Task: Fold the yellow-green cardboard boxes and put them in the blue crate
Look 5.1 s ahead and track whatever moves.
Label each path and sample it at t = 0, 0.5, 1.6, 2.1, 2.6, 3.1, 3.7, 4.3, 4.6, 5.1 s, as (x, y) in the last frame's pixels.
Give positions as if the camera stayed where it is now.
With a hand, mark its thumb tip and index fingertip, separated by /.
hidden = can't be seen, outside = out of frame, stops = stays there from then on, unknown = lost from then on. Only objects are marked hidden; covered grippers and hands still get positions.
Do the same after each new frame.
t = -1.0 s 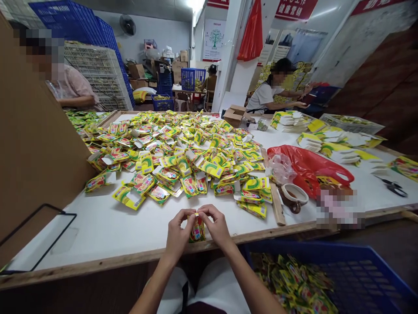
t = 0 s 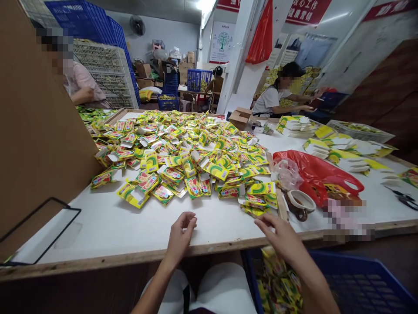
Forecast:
yellow-green cardboard box: (193, 188) (191, 199) (196, 233) (196, 230) (269, 248) hidden hidden hidden hidden hidden
yellow-green cardboard box: (188, 167) (188, 167) (188, 167) (188, 167) (193, 188) (200, 210) (203, 227) stops
left hand: (195, 220)/(196, 218) (187, 216)/(181, 209) (194, 217)/(195, 216) (193, 216)/(194, 214) (198, 200)/(189, 192) (195, 208)/(196, 208) (198, 225)/(196, 209) (198, 219)/(197, 213) (199, 215)/(198, 213) (199, 212)/(198, 211)
right hand: (251, 218)/(252, 224) (193, 205)/(196, 191) (200, 217)/(197, 217) (199, 213)/(197, 214) (267, 230)/(266, 230) (218, 220)/(217, 214) (207, 216)/(205, 214) (204, 215)/(201, 213) (203, 212)/(201, 213) (202, 209)/(202, 211)

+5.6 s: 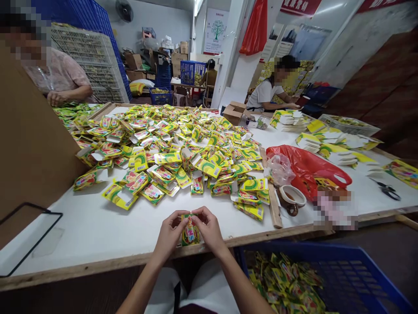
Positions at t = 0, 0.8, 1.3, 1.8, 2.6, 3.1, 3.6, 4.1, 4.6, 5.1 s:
yellow-green cardboard box: (197, 184) (195, 200) (187, 228) (183, 233) (179, 233) (179, 234) (291, 260) hidden hidden hidden
yellow-green cardboard box: (135, 181) (135, 181) (135, 181) (135, 181) (135, 181) (135, 181) (134, 183) (180, 237) (187, 230) (189, 232)
left hand: (190, 220)/(191, 214) (198, 223)/(200, 209) (185, 218)/(179, 206) (181, 224)/(181, 220) (176, 216)/(179, 217) (177, 221)/(179, 220) (141, 191)/(128, 178) (171, 242)/(179, 227) (184, 223)/(183, 211) (187, 220)/(188, 216)
right hand: (193, 217)/(192, 216) (215, 224)/(212, 225) (192, 218)/(194, 207) (190, 216)/(185, 217) (184, 216)/(181, 216) (181, 219)/(179, 219) (285, 231)/(283, 228) (186, 229)/(185, 212) (192, 225)/(191, 214) (192, 218)/(188, 216)

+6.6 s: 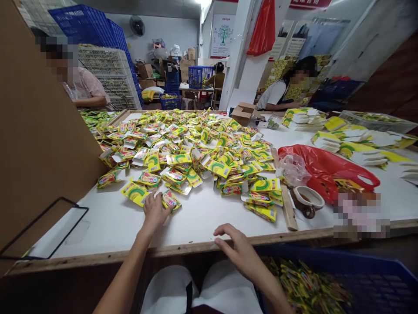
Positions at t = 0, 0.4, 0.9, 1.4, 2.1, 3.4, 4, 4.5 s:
yellow-green cardboard box: (170, 201) (195, 224) (199, 227) (199, 229) (258, 236) hidden hidden hidden
yellow-green cardboard box: hidden hidden hidden hidden hidden (196, 227) (196, 227) (205, 228)
left hand: (172, 205)/(164, 195) (192, 225)/(190, 211) (196, 220)/(200, 214) (196, 219)/(198, 217) (191, 220)/(191, 214) (194, 219)/(196, 214) (195, 214)/(195, 212) (193, 218)/(194, 211)
right hand: (218, 237)/(215, 237) (202, 219)/(201, 211) (206, 214)/(202, 213) (202, 216)/(199, 216) (252, 217)/(250, 220) (202, 213)/(200, 214) (201, 211)/(199, 212) (212, 215)/(209, 216)

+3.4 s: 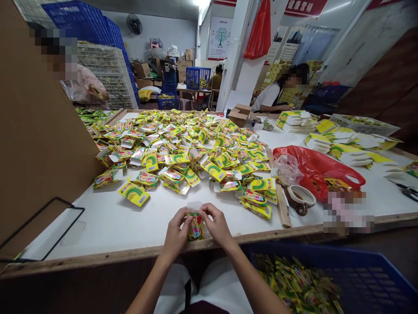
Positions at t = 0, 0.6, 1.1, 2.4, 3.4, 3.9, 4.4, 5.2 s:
yellow-green cardboard box: (195, 225) (195, 225) (204, 225) hidden hidden hidden hidden hidden
yellow-green cardboard box: (254, 197) (254, 197) (254, 197) (199, 218) (195, 226) (195, 224) (195, 221) hidden
yellow-green cardboard box: (257, 208) (257, 208) (257, 208) (257, 208) (257, 208) (257, 208) (257, 208) (249, 223)
left hand: (193, 217)/(195, 212) (194, 212)/(194, 210) (192, 216)/(192, 210) (192, 216)/(186, 207) (190, 217)/(191, 213) (191, 207)/(191, 209) (191, 215)/(193, 214) (187, 213)/(188, 212)
right hand: (201, 211)/(198, 212) (200, 209)/(198, 211) (210, 213)/(207, 214) (204, 216)/(205, 205) (198, 213)/(195, 213) (195, 206)/(194, 209) (194, 213)/(193, 214) (253, 218)/(248, 216)

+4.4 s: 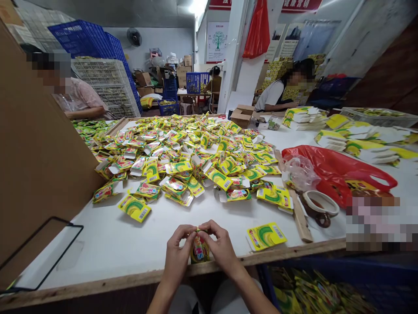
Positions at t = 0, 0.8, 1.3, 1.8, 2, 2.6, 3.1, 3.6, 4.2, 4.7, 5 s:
yellow-green cardboard box: (266, 236) (262, 241) (199, 237) (198, 235) (203, 234) (207, 249) (207, 247) (207, 246) (243, 253) hidden hidden
yellow-green cardboard box: (173, 185) (173, 185) (173, 185) (173, 185) (173, 185) (173, 185) (173, 185) (173, 185) (173, 185) (168, 192) (202, 248)
left hand: (195, 234)/(198, 232) (191, 232)/(192, 229) (197, 239)/(190, 222) (199, 243)/(200, 228) (202, 245)/(202, 226) (202, 245)/(201, 225) (200, 235)/(202, 224) (203, 228)/(205, 228) (191, 219)/(189, 211) (175, 197)/(173, 197) (200, 239)/(200, 232)
right hand: (199, 232)/(198, 233) (266, 233)/(260, 230) (202, 235)/(209, 223) (198, 240)/(198, 221) (201, 236)/(197, 223) (214, 235)/(218, 220) (214, 227)/(210, 219) (209, 225)/(206, 227) (247, 233)/(242, 234) (234, 246)/(230, 247) (212, 241)/(211, 232)

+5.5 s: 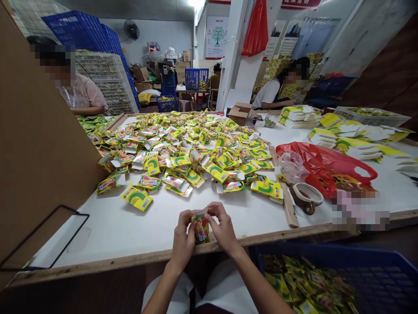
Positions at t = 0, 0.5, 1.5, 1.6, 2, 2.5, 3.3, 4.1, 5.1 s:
yellow-green cardboard box: (175, 181) (175, 181) (176, 181) (180, 183) (199, 223) (196, 228) (195, 229) hidden hidden
yellow-green cardboard box: (180, 190) (180, 190) (180, 190) (180, 190) (180, 190) (180, 190) (180, 190) (180, 183) (200, 230)
left hand: (196, 220)/(198, 214) (199, 217)/(199, 213) (176, 187)/(184, 176) (181, 191)/(184, 177) (198, 222)/(191, 211) (194, 224)/(195, 216) (193, 215)/(193, 213) (188, 190)/(188, 185) (196, 222)/(198, 219)
right hand: (207, 214)/(204, 210) (203, 214)/(200, 213) (250, 234)/(245, 235) (234, 235)/(228, 234) (207, 218)/(208, 210) (202, 214)/(198, 217) (197, 213)/(195, 214) (245, 233)/(241, 234) (203, 220)/(199, 220)

